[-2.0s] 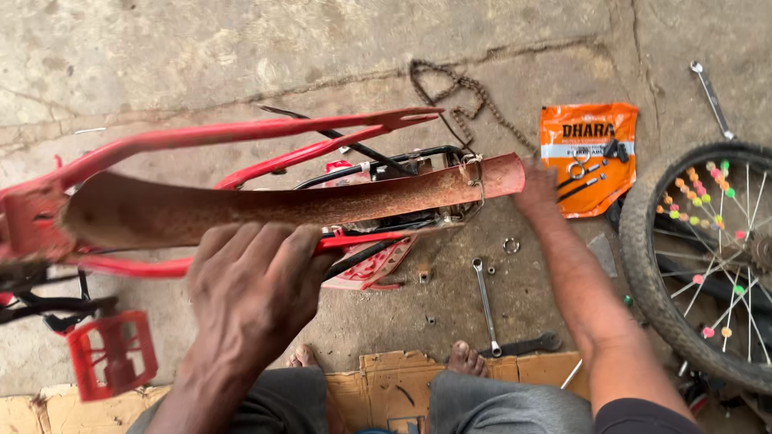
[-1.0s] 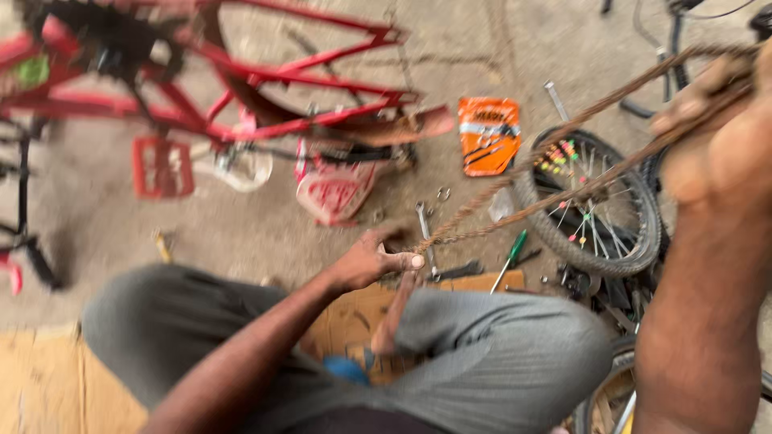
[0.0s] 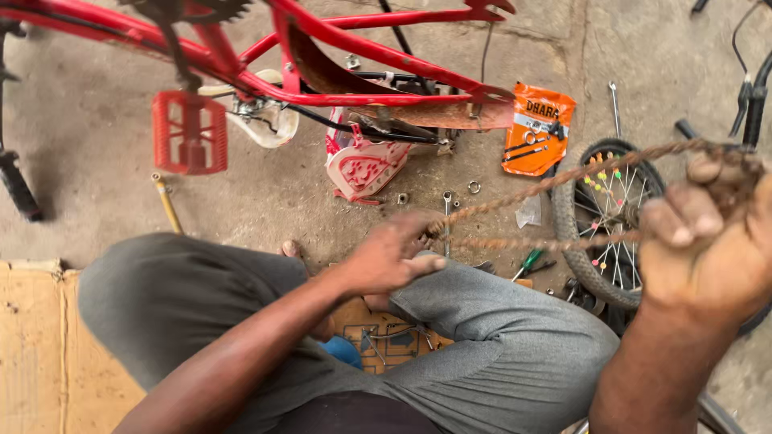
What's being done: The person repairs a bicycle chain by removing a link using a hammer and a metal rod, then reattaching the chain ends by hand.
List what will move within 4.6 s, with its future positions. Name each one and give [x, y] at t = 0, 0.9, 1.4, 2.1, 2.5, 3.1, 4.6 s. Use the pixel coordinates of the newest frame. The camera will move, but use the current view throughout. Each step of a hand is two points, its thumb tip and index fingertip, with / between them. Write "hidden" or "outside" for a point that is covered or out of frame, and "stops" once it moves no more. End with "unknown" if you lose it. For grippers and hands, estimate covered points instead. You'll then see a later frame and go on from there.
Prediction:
rusty bicycle chain: [567, 205] [564, 210] [562, 229] [381, 207] [427, 258] [418, 247] [402, 230]
left hand: [443, 263]/[441, 217] [427, 239]/[446, 219] [427, 256]/[426, 230] [414, 262]/[409, 239] [410, 267]/[420, 257] [406, 266]/[412, 272] [398, 239]/[391, 229]
right hand: [771, 188]/[734, 198] [721, 214]/[711, 210] [725, 243]/[699, 229] [431, 254]/[430, 226] [441, 269]/[439, 255] [426, 260]/[431, 251] [411, 251]/[412, 234]

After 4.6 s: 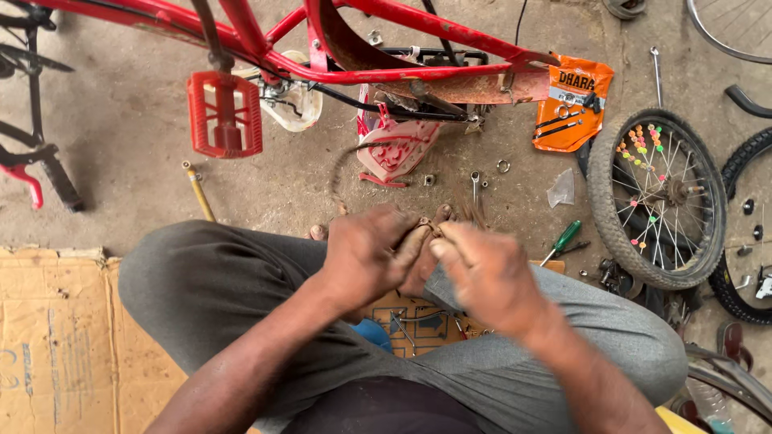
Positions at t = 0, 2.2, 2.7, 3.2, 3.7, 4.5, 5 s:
rusty bicycle chain: [428, 224] [448, 272] [264, 86] [397, 196] [347, 246] [362, 164] [354, 129]
right hand: [437, 247]/[438, 229] [498, 142]/[492, 130] outside outside [508, 67]/[527, 70] [341, 86]/[371, 85] outside

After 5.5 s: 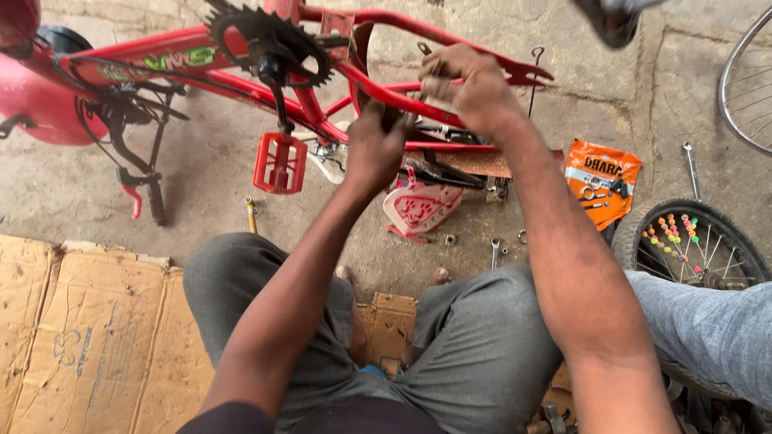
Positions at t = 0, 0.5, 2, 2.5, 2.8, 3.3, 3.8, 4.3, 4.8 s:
rusty bicycle chain: [410, 133] [390, 162] [323, 169] [321, 169] [316, 170] [334, 190] [319, 156] [311, 146] [309, 122]
left hand: [405, 119]/[402, 107] [375, 132]/[376, 129] [323, 185]/[308, 169] [324, 182]/[307, 173] [321, 179]/[309, 175] [342, 205]/[320, 197] [337, 197]/[315, 187] [339, 201]/[317, 193] [346, 216]/[323, 207]
right hand: [420, 83]/[416, 77] [464, 27]/[458, 39] [327, 169]/[319, 154] [330, 174]/[316, 156] [327, 165]/[310, 151] [349, 196]/[331, 183] [351, 184]/[326, 173] [353, 187]/[339, 181] [358, 200]/[344, 190]

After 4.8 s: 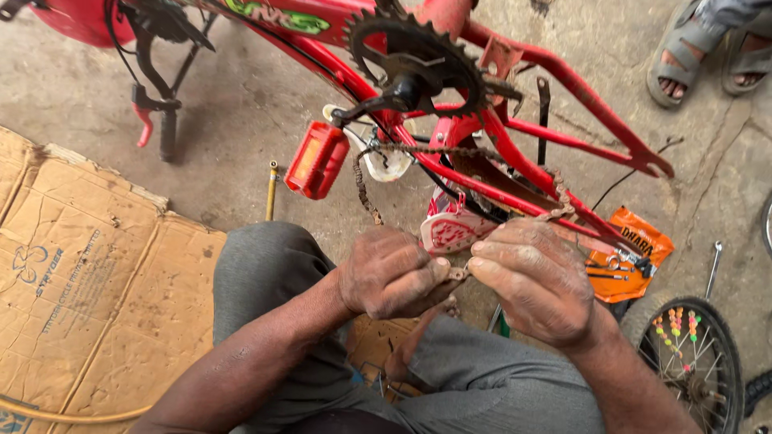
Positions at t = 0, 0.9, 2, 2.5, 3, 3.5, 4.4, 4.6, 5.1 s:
rusty bicycle chain: [452, 154] [477, 227] [455, 194] [499, 157] [612, 179] [607, 152] [589, 165] [597, 176] [586, 155]
left hand: [454, 276]/[439, 265] [463, 257]/[465, 225] [309, 186]/[293, 156] [285, 81]/[283, 84] [396, 24]/[386, 21] unknown
right hand: [481, 270]/[477, 259] [509, 226]/[495, 208] [616, 216]/[620, 214] [665, 196]/[678, 196] outside outside [744, 233]/[760, 229] [740, 241]/[756, 232] [721, 224]/[736, 227]

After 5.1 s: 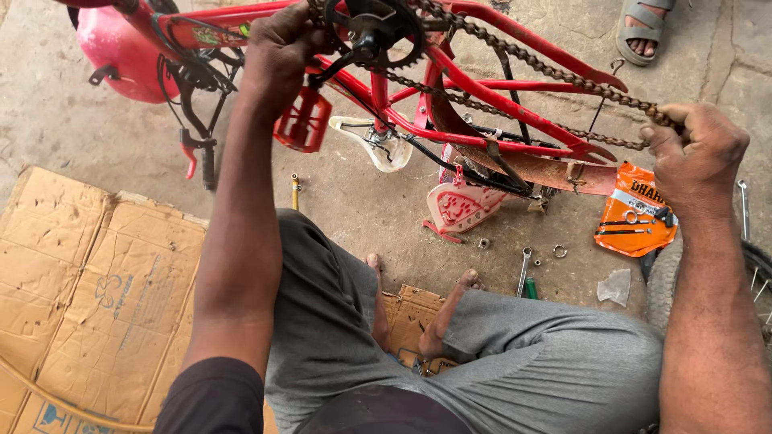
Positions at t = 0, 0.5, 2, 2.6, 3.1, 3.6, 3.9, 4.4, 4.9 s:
rusty bicycle chain: [507, 82] [504, 85] [501, 77] [506, 87] [496, 97] [495, 89] [511, 92] [525, 100] [580, 92]
red bicycle frame with pedals: [362, 72] [362, 72] [371, 58] [368, 67] [366, 74] [376, 72] [375, 69] [401, 71] [388, 63]
left hand: [321, 31]/[332, 17] outside/[326, 15] outside unknown
right hand: [652, 121]/[662, 119] [630, 145]/[633, 143] [615, 144]/[616, 137] [617, 158]/[616, 152] [606, 160]/[611, 148] [598, 142]/[607, 137] [618, 133]/[619, 129] [634, 159]/[631, 154] [741, 84]/[736, 90]

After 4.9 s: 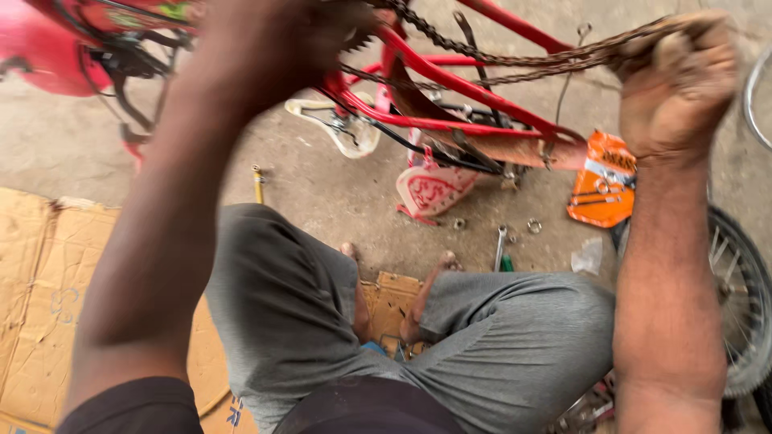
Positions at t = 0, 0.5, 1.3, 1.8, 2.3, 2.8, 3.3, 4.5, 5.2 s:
rusty bicycle chain: [507, 66] [426, 80] [559, 158] [554, 163] [467, 162] [514, 180] [492, 181] [432, 177] [463, 161]
left hand: [355, 29]/[346, 22] [183, 49]/[184, 49] [436, 166]/[452, 160] [454, 138]/[471, 132] [363, 121]/[384, 121] [449, 169]/[454, 148] [498, 128]/[491, 103] [374, 75]/[366, 84] [504, 188]/[505, 178]
right hand: [665, 43]/[661, 50] [542, 47]/[546, 60] [691, 189]/[677, 176] [648, 209]/[644, 200] [558, 175]/[551, 181] [565, 273]/[556, 267] [471, 278]/[469, 271] [474, 217]/[473, 210] [517, 185]/[525, 174]

